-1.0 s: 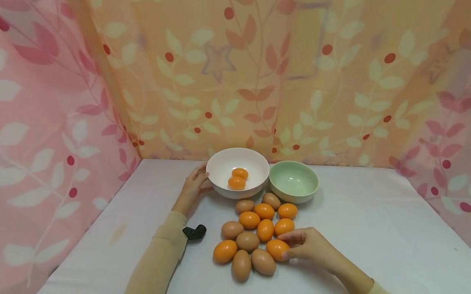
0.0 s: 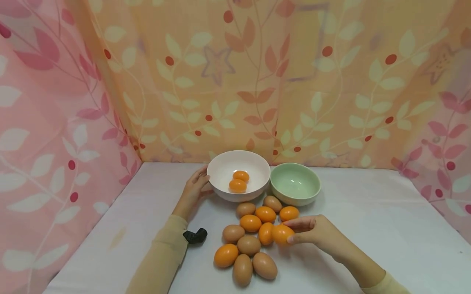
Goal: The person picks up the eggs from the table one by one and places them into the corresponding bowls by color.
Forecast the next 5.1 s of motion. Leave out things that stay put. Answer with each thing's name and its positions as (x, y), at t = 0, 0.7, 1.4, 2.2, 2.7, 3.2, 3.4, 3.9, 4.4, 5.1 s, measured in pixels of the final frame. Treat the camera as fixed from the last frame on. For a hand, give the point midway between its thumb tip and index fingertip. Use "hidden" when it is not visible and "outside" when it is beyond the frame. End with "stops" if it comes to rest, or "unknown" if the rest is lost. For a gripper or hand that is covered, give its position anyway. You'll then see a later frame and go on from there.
orange egg: (283, 234) (265, 198) (245, 179) (237, 173) (236, 171) (235, 172) (235, 172) (232, 175) (234, 179) (234, 182)
right hand: (285, 233) (267, 196) (246, 177) (237, 171) (236, 169) (235, 170) (235, 170) (232, 174) (232, 177) (234, 181)

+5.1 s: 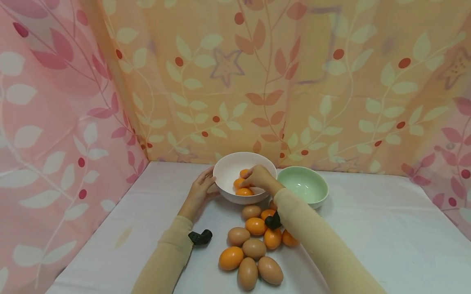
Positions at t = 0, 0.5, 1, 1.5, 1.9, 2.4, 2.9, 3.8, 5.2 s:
right hand: (240, 183) (240, 181) (252, 177) (277, 195) (288, 205) (299, 213) (302, 220) (299, 225) (297, 233)

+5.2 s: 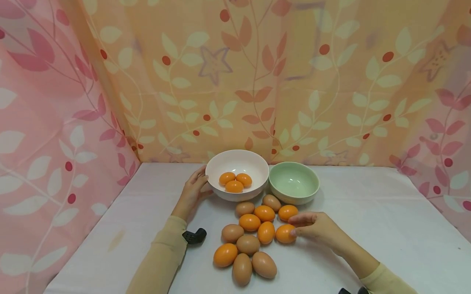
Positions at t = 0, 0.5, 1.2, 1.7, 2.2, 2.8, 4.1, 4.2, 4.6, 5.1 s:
orange egg: (286, 234) (288, 238) (285, 234) (276, 216) (265, 207) (256, 187) (241, 182) (241, 182) (243, 184) (242, 187)
right hand: (289, 228) (286, 235) (283, 230) (273, 213) (263, 203) (255, 184) (238, 180) (238, 180) (239, 182) (238, 186)

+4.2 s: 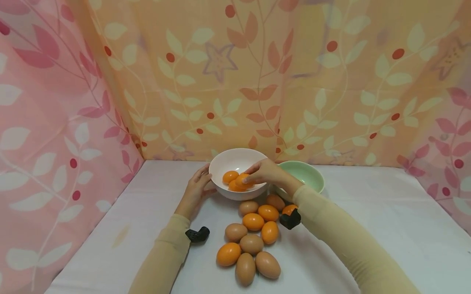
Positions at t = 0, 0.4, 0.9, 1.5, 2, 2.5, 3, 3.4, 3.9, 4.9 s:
right hand: (242, 179) (243, 182) (242, 185) (242, 188) (243, 188) (242, 185) (243, 183) (248, 182) (263, 192) (273, 215)

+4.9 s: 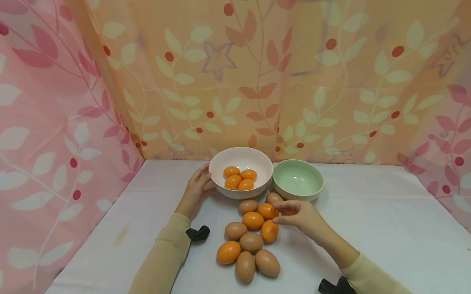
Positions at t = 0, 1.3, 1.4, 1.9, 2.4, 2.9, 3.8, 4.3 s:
right hand: (272, 213) (271, 222) (271, 222) (272, 224) (270, 230) (268, 234) (269, 237) (269, 222)

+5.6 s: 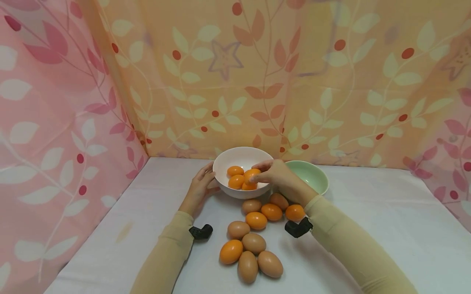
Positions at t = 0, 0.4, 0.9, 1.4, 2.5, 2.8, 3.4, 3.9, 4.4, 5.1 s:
orange egg: (252, 176) (250, 173) (248, 174) (245, 174) (244, 179) stops
right hand: (249, 174) (246, 171) (244, 172) (245, 171) (243, 177) (243, 178) (244, 176) (262, 173) (286, 191) (300, 205)

